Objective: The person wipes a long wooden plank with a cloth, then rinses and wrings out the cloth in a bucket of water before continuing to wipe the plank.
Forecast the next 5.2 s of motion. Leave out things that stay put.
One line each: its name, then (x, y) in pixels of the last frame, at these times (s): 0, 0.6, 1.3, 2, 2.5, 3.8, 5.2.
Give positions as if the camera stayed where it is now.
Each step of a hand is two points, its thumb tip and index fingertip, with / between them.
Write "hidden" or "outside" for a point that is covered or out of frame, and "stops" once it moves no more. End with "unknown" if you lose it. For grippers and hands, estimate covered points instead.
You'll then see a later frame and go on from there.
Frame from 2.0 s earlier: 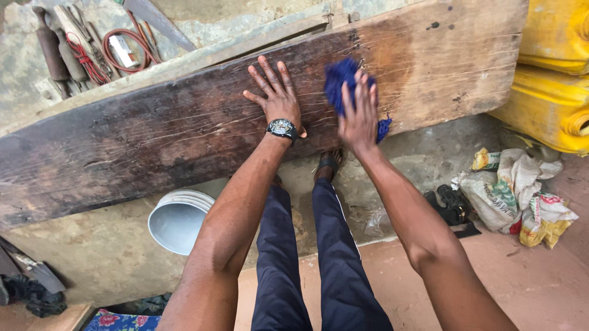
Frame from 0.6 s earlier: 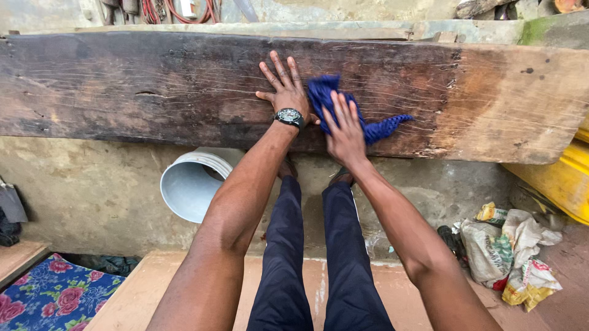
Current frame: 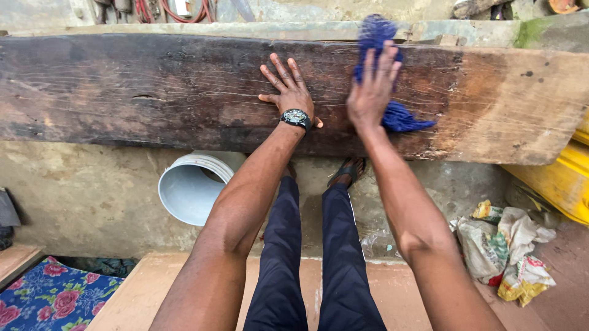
blue knitted cloth: (380, 74) (404, 95) (400, 90) (358, 104) (375, 91) (406, 82) (414, 89)
right hand: (360, 72)/(377, 48) (388, 106)/(403, 80) (388, 110)/(401, 82) (355, 131)/(357, 104) (356, 104)/(369, 77) (385, 88)/(404, 67) (401, 108)/(414, 86)

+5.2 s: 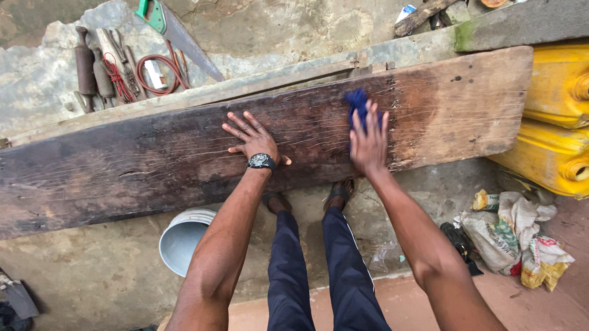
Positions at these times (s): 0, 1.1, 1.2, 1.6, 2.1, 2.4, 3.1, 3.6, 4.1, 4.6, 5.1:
blue knitted cloth: (359, 112) (344, 90) (321, 98) (372, 128) (333, 121) (372, 142) (413, 101) (409, 87) (411, 102) (381, 131) (330, 121)
left hand: (292, 159)/(243, 112) (289, 152)/(244, 108) (292, 156)/(245, 111) (297, 157)/(247, 109) (298, 158)/(250, 110) (295, 156)/(252, 110) (388, 117)/(387, 81) (389, 111)/(390, 79) (386, 105)/(391, 77) (286, 166)/(272, 126) (269, 175)/(218, 140)
right hand: (353, 131)/(358, 110) (327, 105)/(335, 83) (308, 120)/(311, 96) (365, 144)/(367, 124) (324, 145)/(326, 125) (368, 158)/(370, 141) (406, 122)/(413, 104) (405, 94)/(417, 74) (408, 89)/(416, 72) (377, 148)/(381, 129) (327, 118)/(330, 97)

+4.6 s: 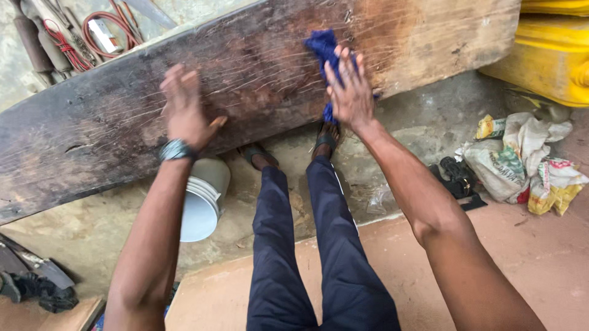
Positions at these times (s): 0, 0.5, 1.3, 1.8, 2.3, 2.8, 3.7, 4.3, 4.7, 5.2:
blue knitted cloth: (331, 64) (259, 60) (218, 73) (277, 100) (285, 96) (304, 69) (266, 41) (258, 76) (152, 85) (235, 80)
left hand: (222, 125)/(191, 77) (211, 138)/(139, 105) (210, 136)/(131, 108) (208, 136)/(128, 106) (209, 136)/(128, 108) (211, 135)/(130, 107) (213, 141)/(136, 112) (196, 160)/(138, 114) (193, 161)/(139, 117) (195, 161)/(133, 119)
right hand: (330, 88)/(330, 61) (255, 57)/(250, 26) (213, 88)/(201, 63) (293, 102)/(290, 72) (268, 106)/(294, 80) (292, 81)/(291, 53) (233, 56)/(245, 25) (240, 95)/(234, 68) (142, 104)/(123, 79) (225, 100)/(213, 76)

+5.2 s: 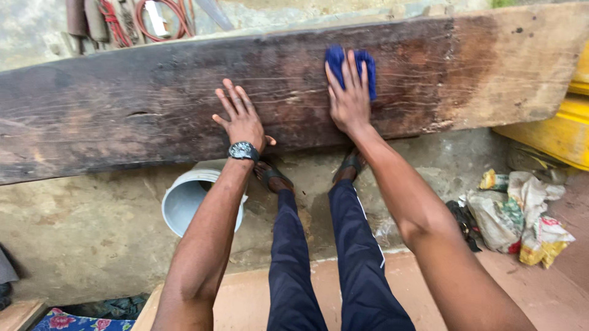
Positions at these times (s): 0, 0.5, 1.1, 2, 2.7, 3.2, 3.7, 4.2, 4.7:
blue knitted cloth: (351, 73) (363, 116) (382, 91) (419, 98) (329, 116) (283, 50) (331, 131) (426, 249) outside
left hand: (275, 142)/(234, 87) (304, 116)/(299, 81) (343, 125)/(327, 59) (347, 125)/(331, 60) (260, 137)/(210, 92) (254, 134)/(203, 92) (247, 141)/(206, 97) (294, 258)/(290, 232) outside
right hand: (332, 89)/(329, 65) (344, 135)/(338, 117) (360, 111)/(359, 88) (399, 113)/(397, 92) (311, 137)/(304, 116) (258, 66)/(259, 38) (319, 153)/(305, 133) (441, 244)/(447, 224) outside

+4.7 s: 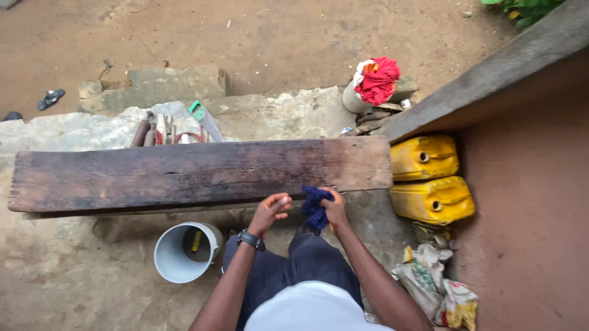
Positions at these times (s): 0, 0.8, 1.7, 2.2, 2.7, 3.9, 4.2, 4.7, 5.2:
blue knitted cloth: (316, 206) (290, 204) (266, 245) (214, 300) outside outside outside outside outside
left hand: (284, 198)/(287, 194) (259, 205)/(267, 199) (224, 284)/(231, 264) outside/(189, 324) outside outside outside outside outside
right hand: (321, 204)/(318, 192) (297, 199)/(295, 185) (267, 239)/(255, 229) (216, 294)/(201, 286) outside outside outside/(113, 329) outside outside

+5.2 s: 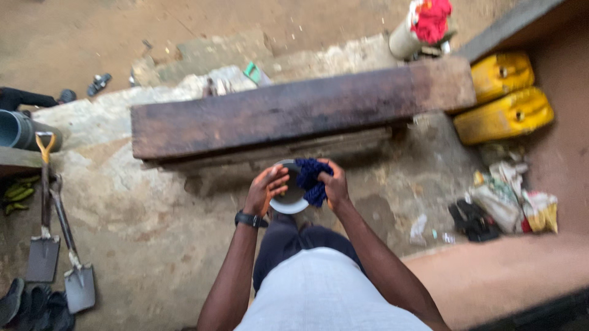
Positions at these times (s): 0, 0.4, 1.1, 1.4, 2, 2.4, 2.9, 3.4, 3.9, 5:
blue knitted cloth: (312, 180) (335, 177) (277, 170) (250, 158) (252, 154) (268, 167) (265, 173) (266, 173) hidden hidden
pale grey plastic bucket: (289, 187) (289, 187) (289, 187) (289, 187) (289, 187) (289, 187) (289, 187) (259, 165) (262, 178) (267, 188)
left hand: (272, 170)/(280, 165) (278, 168)/(285, 165) (215, 167)/(228, 166) (180, 150)/(193, 153) (217, 156)/(222, 158) (247, 168)/(250, 167) (258, 176)/(260, 173) (254, 197)/(258, 194) (247, 206)/(253, 204) (259, 186)/(261, 182)
right hand: (320, 176)/(315, 163) (341, 175)/(338, 161) (281, 168)/(283, 157) (254, 163)/(259, 156) (259, 160)/(258, 150) (273, 168)/(275, 162) (266, 173)/(271, 171) (269, 173)/(269, 167) (261, 191)/(263, 190) (260, 188)/(262, 187)

